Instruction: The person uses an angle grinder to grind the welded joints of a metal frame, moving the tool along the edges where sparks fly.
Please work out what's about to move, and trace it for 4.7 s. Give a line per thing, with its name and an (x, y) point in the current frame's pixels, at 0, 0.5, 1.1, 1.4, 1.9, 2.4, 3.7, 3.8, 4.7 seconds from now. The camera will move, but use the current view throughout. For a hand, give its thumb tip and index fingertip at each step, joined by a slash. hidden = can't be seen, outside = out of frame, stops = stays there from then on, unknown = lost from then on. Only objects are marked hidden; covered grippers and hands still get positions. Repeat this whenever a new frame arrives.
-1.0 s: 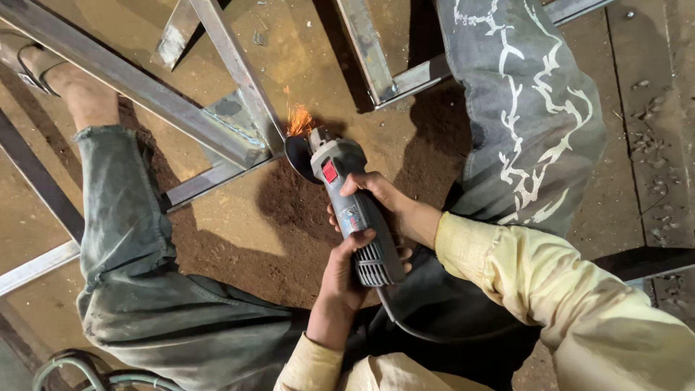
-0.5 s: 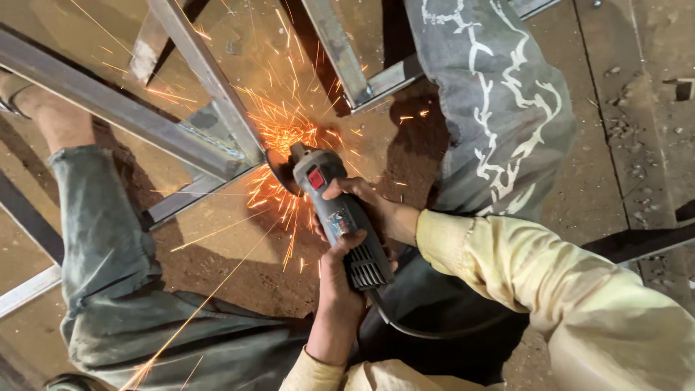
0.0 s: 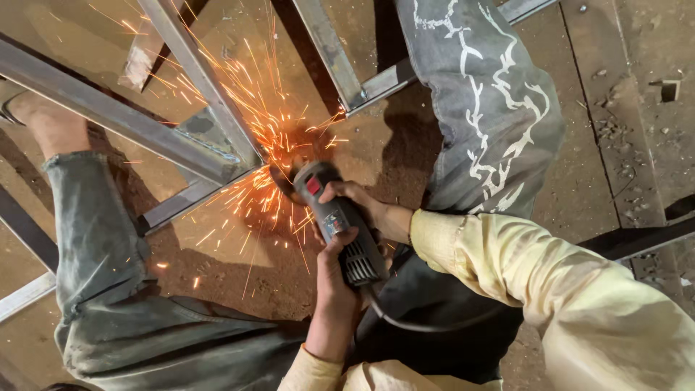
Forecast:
grey angle grinder with red switch: (337, 215) (348, 222) (344, 210) (344, 207) (337, 197) (341, 182) (334, 181) (334, 180) (339, 185)
left hand: (348, 235)/(359, 231) (354, 242)/(373, 240) (363, 219)/(380, 223) (361, 223)/(377, 224) (354, 205)/(357, 200) (352, 196)/(369, 202) (352, 201)/(363, 206) (352, 200)/(364, 205) (355, 200)/(368, 210)
right hand: (323, 200)/(313, 219) (335, 204)/(332, 212) (322, 189)/(321, 198) (327, 187)/(324, 196) (326, 184)/(324, 198) (334, 169)/(330, 179) (324, 168)/(322, 172) (322, 166)/(320, 170) (327, 167)/(324, 176)

